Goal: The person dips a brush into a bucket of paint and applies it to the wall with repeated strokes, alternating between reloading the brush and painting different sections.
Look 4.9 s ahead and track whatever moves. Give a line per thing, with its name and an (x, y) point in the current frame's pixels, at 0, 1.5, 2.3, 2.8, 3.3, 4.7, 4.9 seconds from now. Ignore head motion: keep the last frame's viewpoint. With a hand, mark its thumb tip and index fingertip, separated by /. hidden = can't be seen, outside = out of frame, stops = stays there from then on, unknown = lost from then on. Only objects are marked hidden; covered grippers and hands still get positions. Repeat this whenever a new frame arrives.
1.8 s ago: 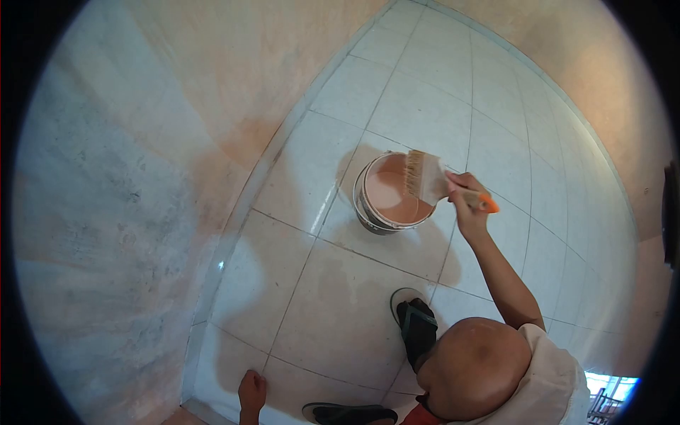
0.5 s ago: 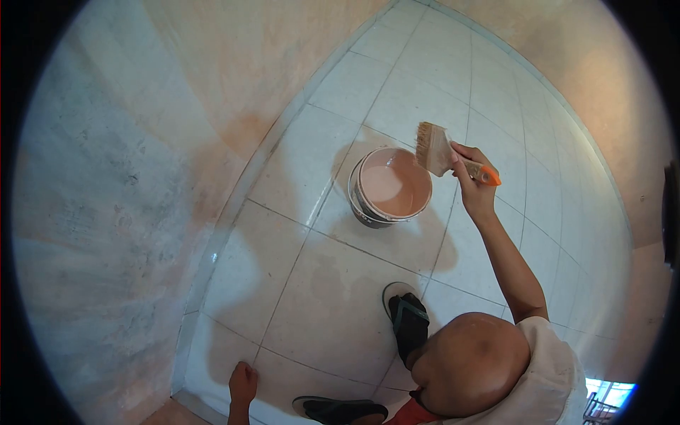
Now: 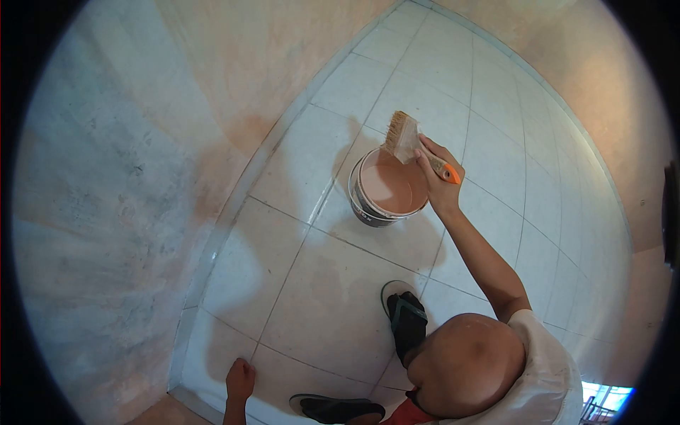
wide paintbrush with orange-tipped handle: (413, 147) (429, 178) (115, 320) (89, 254) (148, 253) (208, 282) (67, 231)
left hand: (252, 369)/(246, 368) (253, 368)/(247, 368) (249, 350)/(245, 344) stops
right hand: (419, 153)/(422, 138) (455, 166)/(444, 167) (112, 320)/(112, 307) (102, 275)/(98, 249) (153, 261)/(151, 247) (203, 276)/(201, 270) (64, 238)/(63, 214)

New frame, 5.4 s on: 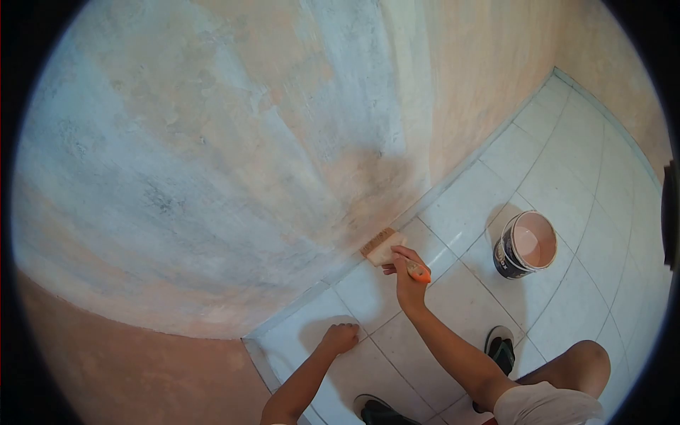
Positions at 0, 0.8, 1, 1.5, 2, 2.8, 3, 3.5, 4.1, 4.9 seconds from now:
wide paintbrush with orange-tipped handle: (394, 256) (394, 251) (369, 113) (395, 248) (354, 110) (385, 162) (393, 236) (379, 245) (377, 230) (379, 179)
left hand: (356, 336)/(353, 332) (356, 337)/(353, 333) (356, 335)/(352, 332) (355, 336)/(353, 331) (356, 336)/(353, 332) (359, 339)/(354, 334) (362, 334)/(354, 334) (358, 327)/(353, 329) (356, 333)/(355, 327) (350, 343)/(343, 345)
right hand: (395, 250)/(391, 244) (394, 242)/(390, 237) (374, 110)/(367, 95) (398, 238)/(393, 233) (372, 121)/(363, 105) (390, 176)/(384, 157) (395, 241)/(392, 232) (385, 248)/(379, 222) (387, 233)/(378, 230) (382, 181)/(376, 162)

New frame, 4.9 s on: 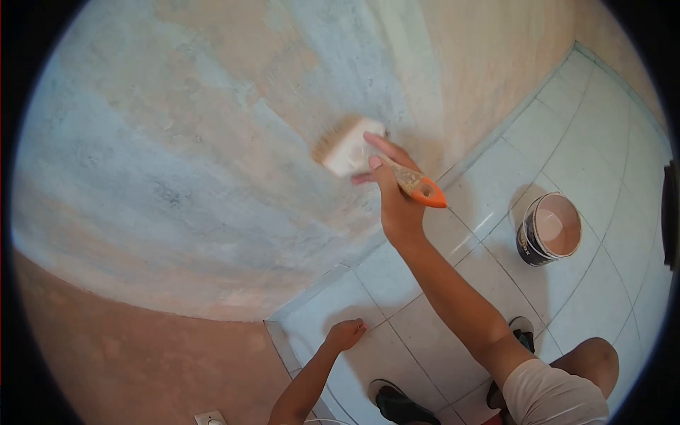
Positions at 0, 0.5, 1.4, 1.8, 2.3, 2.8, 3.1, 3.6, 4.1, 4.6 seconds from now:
wide paintbrush with orange-tipped handle: (374, 160) (407, 237) (395, 198) (334, 50) (390, 184) (405, 210) (386, 165) (403, 218) (372, 83) (385, 151)
left hand: (367, 327)/(360, 329) (382, 326)/(376, 327) (389, 311)/(386, 308) (386, 312)/(386, 306) (389, 313)/(389, 307) (386, 313)/(384, 309) (386, 314)/(384, 311) (386, 315)/(388, 307) (386, 321)/(384, 315) (392, 316)/(389, 312)
right hand: (376, 163)/(371, 143) (404, 233)/(401, 224) (395, 194)/(390, 184) (345, 68)/(336, 41) (393, 179)/(387, 170) (407, 210)/(405, 204) (390, 165)/(386, 150) (399, 210)/(398, 209) (373, 119)/(372, 93) (390, 146)/(388, 143)

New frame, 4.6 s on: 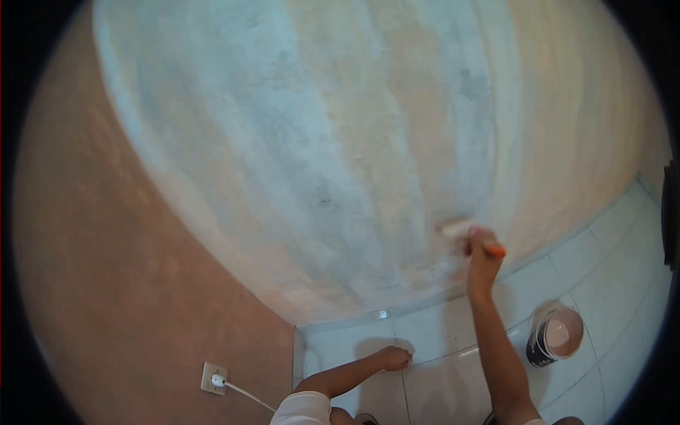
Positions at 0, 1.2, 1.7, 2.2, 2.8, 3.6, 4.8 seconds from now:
wide paintbrush with orange-tipped handle: (470, 236) (573, 306) (596, 319) (577, 322) (571, 322) (589, 322) hidden
left hand: (407, 365)/(405, 362) (395, 374)/(398, 369) (392, 375)/(393, 371) (394, 376)/(392, 372) (400, 369)/(394, 368) (402, 366)/(394, 367) unknown
right hand: (474, 234)/(473, 232) (576, 304)/(573, 299) (603, 317)/(603, 317) (581, 319)/(583, 321) (573, 317)/(575, 324) (602, 315)/(599, 318) unknown

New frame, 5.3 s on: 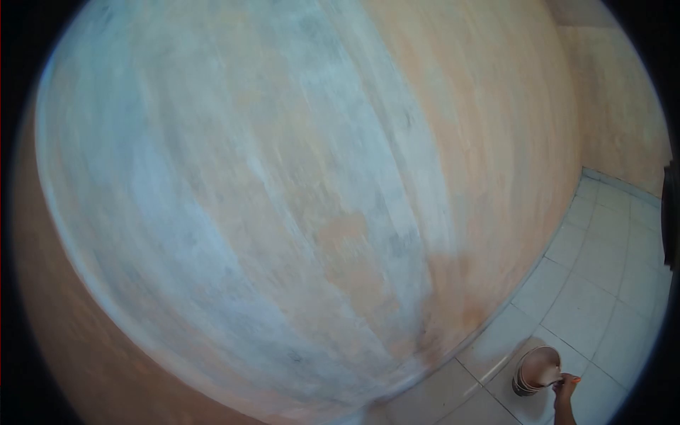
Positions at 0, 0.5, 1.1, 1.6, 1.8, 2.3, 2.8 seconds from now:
wide paintbrush with orange-tipped handle: hidden (643, 236) outside outside hidden outside hidden

